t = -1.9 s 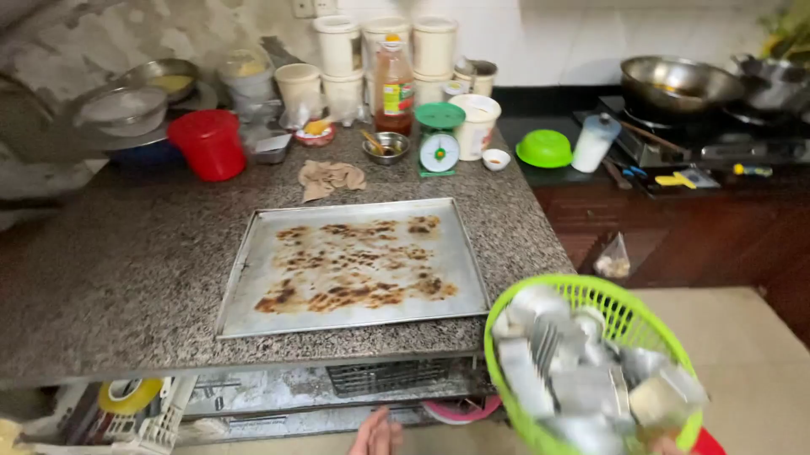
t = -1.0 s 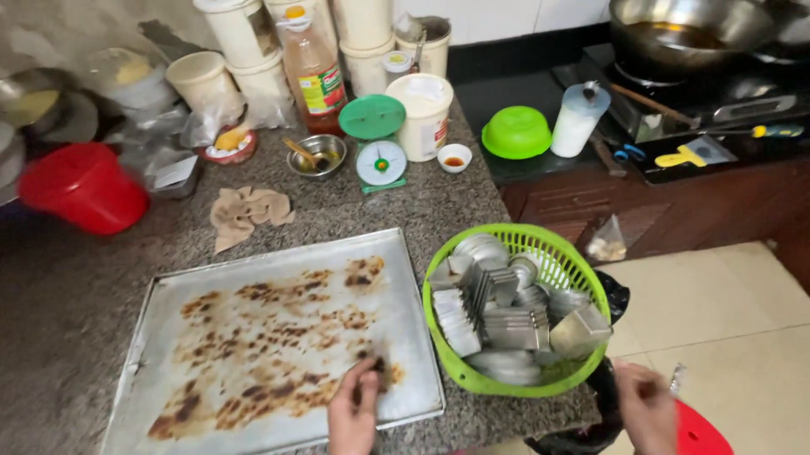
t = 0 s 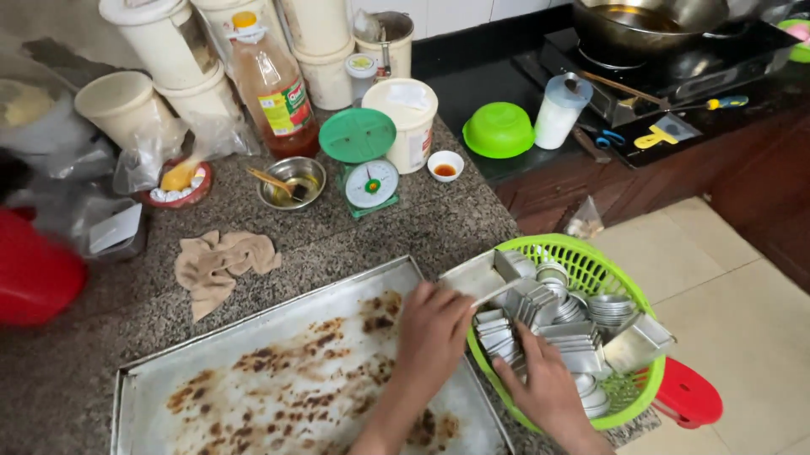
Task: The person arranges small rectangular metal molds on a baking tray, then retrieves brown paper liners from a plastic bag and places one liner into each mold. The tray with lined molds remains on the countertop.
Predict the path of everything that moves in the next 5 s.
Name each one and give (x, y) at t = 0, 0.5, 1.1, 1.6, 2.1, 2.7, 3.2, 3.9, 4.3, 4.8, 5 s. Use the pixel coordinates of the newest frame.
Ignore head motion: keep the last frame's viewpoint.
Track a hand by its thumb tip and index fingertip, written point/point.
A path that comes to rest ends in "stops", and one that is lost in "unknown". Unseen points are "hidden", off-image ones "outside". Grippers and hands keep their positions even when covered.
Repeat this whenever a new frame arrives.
stained metal baking tray: (304, 379) (304, 379) (304, 379) (304, 379) (304, 379) (304, 379) (304, 379) (328, 401) (304, 406) (267, 421) (267, 421)
small rectangular metal mold: (481, 277) (455, 307) (388, 277) (396, 273) (377, 276) stops
stack of rectangular metal molds: (496, 337) (497, 346) (511, 350) (510, 354) (511, 364) (541, 339) (463, 350) (471, 356) (452, 361) (430, 383) (431, 397)
left hand: (476, 305)/(471, 308) (435, 336)/(430, 321) (383, 294)/(382, 289) (386, 294)/(384, 277) (508, 336)/(501, 324) (554, 329)/(559, 331) (509, 375)/(508, 350) outside outside (184, 444)/(182, 419) (387, 399)/(393, 381)
right hand: (495, 358)/(518, 318) (483, 347)/(503, 317) (486, 352)/(513, 323) (504, 375)/(526, 324) (516, 392)/(529, 339) (527, 362)/(564, 313) (487, 376)/(502, 322) (486, 345)/(478, 354) (453, 347)/(444, 348) (426, 369)/(427, 338) (422, 382)/(422, 345)

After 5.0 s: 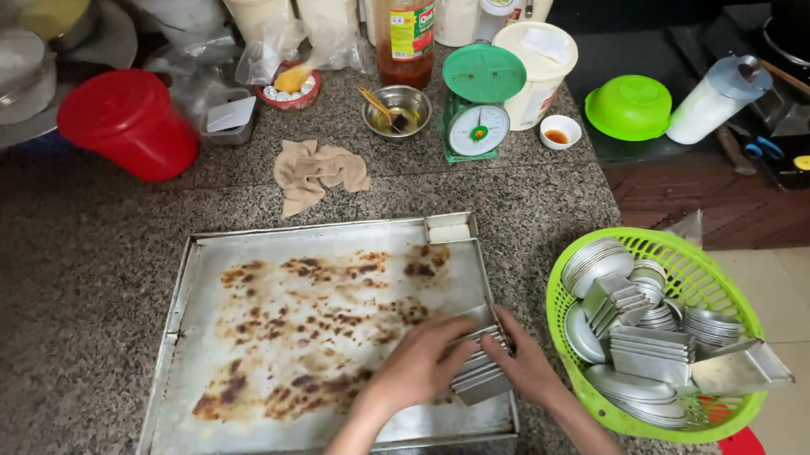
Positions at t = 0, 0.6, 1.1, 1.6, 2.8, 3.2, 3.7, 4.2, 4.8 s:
stack of rectangular metal molds: (478, 360) (496, 375) (495, 372) (494, 376) (502, 427) outside outside outside outside
left hand: (463, 345)/(471, 330) (441, 292)/(468, 280) (446, 293)/(470, 281) (490, 349)/(501, 346) (488, 391)/(497, 398) (457, 387)/(482, 373) outside outside/(499, 432) outside/(506, 422)
right hand: (486, 341)/(492, 308) (507, 346)/(498, 332) (509, 339)/(504, 322) (499, 343)/(500, 336) (510, 394)/(515, 373) (555, 424)/(541, 405) (552, 448)/(544, 419) outside/(546, 429) outside/(560, 443)

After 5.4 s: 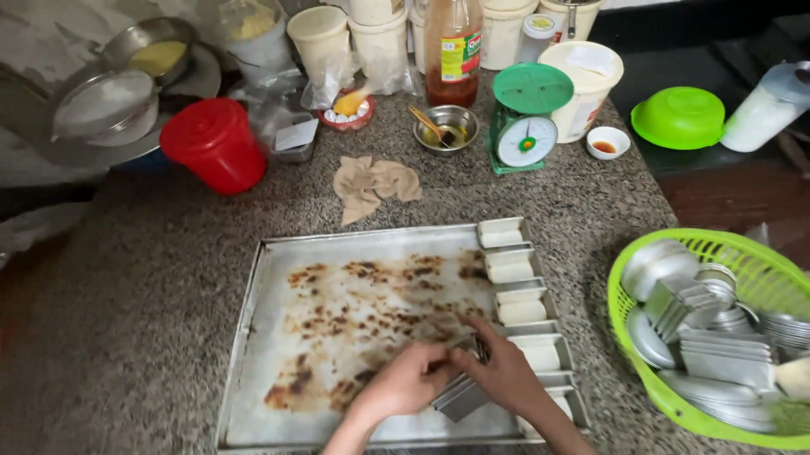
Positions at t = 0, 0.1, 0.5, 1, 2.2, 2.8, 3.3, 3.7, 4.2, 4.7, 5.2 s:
stack of rectangular metal molds: (462, 385) (452, 371) (457, 353) (449, 339) (417, 340) (419, 343) (438, 357) hidden hidden hidden hidden
small rectangular metal mold: hidden (435, 335) (427, 237) stops
small rectangular metal mold: hidden hidden hidden hidden hidden hidden (429, 309) (437, 276) (431, 272) stops
small rectangular metal mold: hidden hidden hidden hidden hidden hidden hidden (451, 352) (448, 358) (436, 311) (436, 310)
left hand: (454, 362)/(457, 374) (430, 328)/(437, 335) (427, 260)/(437, 260) (427, 259)/(437, 251) (347, 271)/(369, 266) (354, 267)/(370, 250) (422, 306)/(422, 314) (435, 306)/(443, 293) (446, 298)/(452, 289) (428, 342)/(446, 332) (437, 341)/(448, 326)
right hand: (456, 353)/(462, 319) (456, 334)/(462, 310) (472, 308)/(470, 315) (451, 315)/(457, 308) (421, 311)/(433, 295) (424, 311)/(435, 300) (446, 320)/(464, 298) (467, 315)/(475, 306) (467, 319)/(471, 309) (504, 311)/(495, 304) (550, 334)/(544, 324)

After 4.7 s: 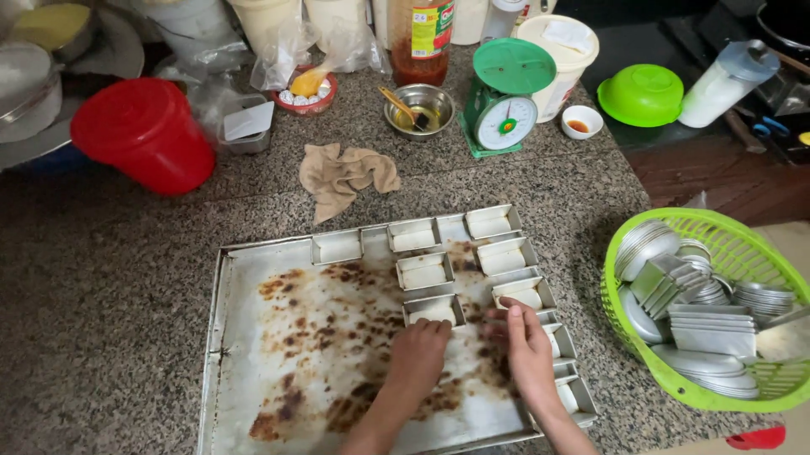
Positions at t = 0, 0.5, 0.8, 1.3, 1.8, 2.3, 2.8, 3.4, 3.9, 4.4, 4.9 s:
stack of rectangular metal molds: (713, 330) (713, 330) (713, 330) (711, 331) (707, 330) (730, 333) (558, 401) outside outside outside outside
left hand: (426, 345)/(444, 333) (435, 343)/(445, 325) (467, 349)/(463, 312) (557, 402)/(551, 365) (620, 432)/(611, 393) (600, 425)/(595, 391) (552, 431)/(559, 407) (441, 393)/(455, 374) (443, 386)/(458, 369) outside (466, 453)/(476, 426)
right hand: (514, 310)/(500, 302) (564, 331)/(553, 319) (730, 334)/(735, 333) (702, 323)/(735, 305) (695, 341)/(718, 313) (724, 322)/(744, 307) (545, 413)/(545, 345) (523, 447)/(518, 404) (534, 446)/(526, 410) (504, 453)/(502, 405) outside/(528, 414)

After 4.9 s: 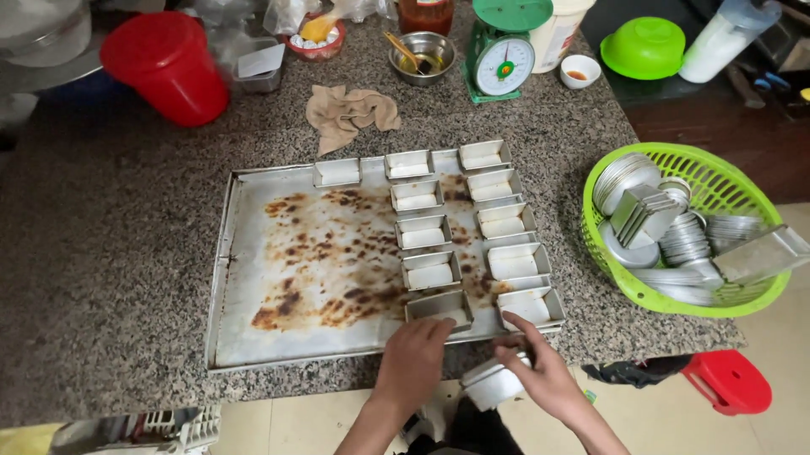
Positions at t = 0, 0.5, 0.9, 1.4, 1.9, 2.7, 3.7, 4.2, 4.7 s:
stack of rectangular metal molds: (495, 380) (535, 360) (463, 318) (386, 279) hidden hidden hidden hidden hidden
small rectangular metal mold: hidden hidden hidden (324, 219) (345, 208) stops
small rectangular metal mold: hidden hidden hidden hidden (388, 275) (335, 239) (345, 246) stops
left hand: (442, 343)/(453, 322) (434, 351)/(450, 337) (448, 315)/(457, 300) (330, 248)/(345, 224) (339, 239)/(355, 229) (338, 264)/(352, 249) (345, 273)/(358, 262) (379, 281)/(382, 260) (470, 302)/(473, 278)
right hand: (501, 350)/(501, 315) (548, 325)/(536, 296) (450, 295)/(460, 242) (399, 236)/(414, 210) (405, 235)/(418, 219) (383, 218)/(408, 203) (437, 251)/(441, 238) (632, 208)/(678, 190) (654, 187)/(678, 177)

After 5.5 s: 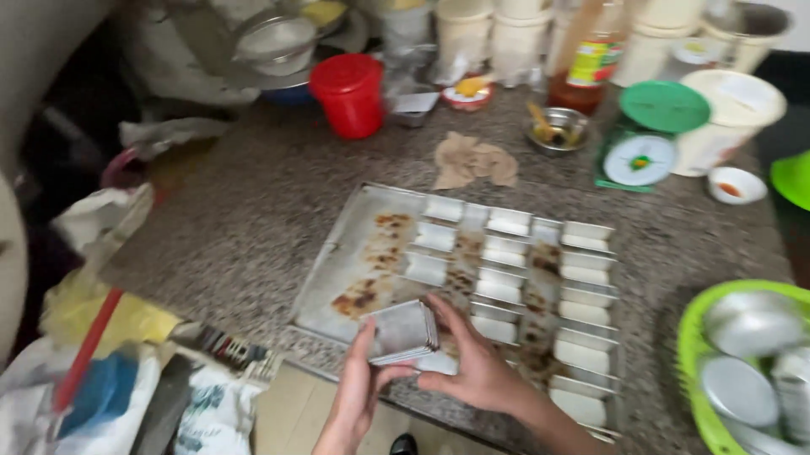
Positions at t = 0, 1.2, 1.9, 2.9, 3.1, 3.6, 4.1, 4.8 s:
stack of rectangular metal molds: (402, 332) (435, 398) (408, 390) (410, 377) (381, 354) hidden hidden hidden
small rectangular metal mold: hidden hidden hidden hidden (362, 330) (383, 224) (376, 218) (376, 218)
small rectangular metal mold: hidden hidden hidden hidden hidden (396, 300) (378, 282) (373, 258)
left hand: (374, 322)/(395, 323) (405, 326)/(415, 325) (393, 367)/(384, 379) (393, 370)/(400, 371) (359, 328)/(371, 322) (372, 244)/(382, 242) (366, 237)/(381, 226) (359, 283)/(371, 273)
right hand: (420, 375)/(434, 298) (445, 370)/(456, 359) (413, 367)/(439, 344) (409, 358)/(426, 327) (380, 325)/(406, 295) (413, 267)/(428, 265) (394, 254)/(409, 253) (426, 263)/(431, 262)

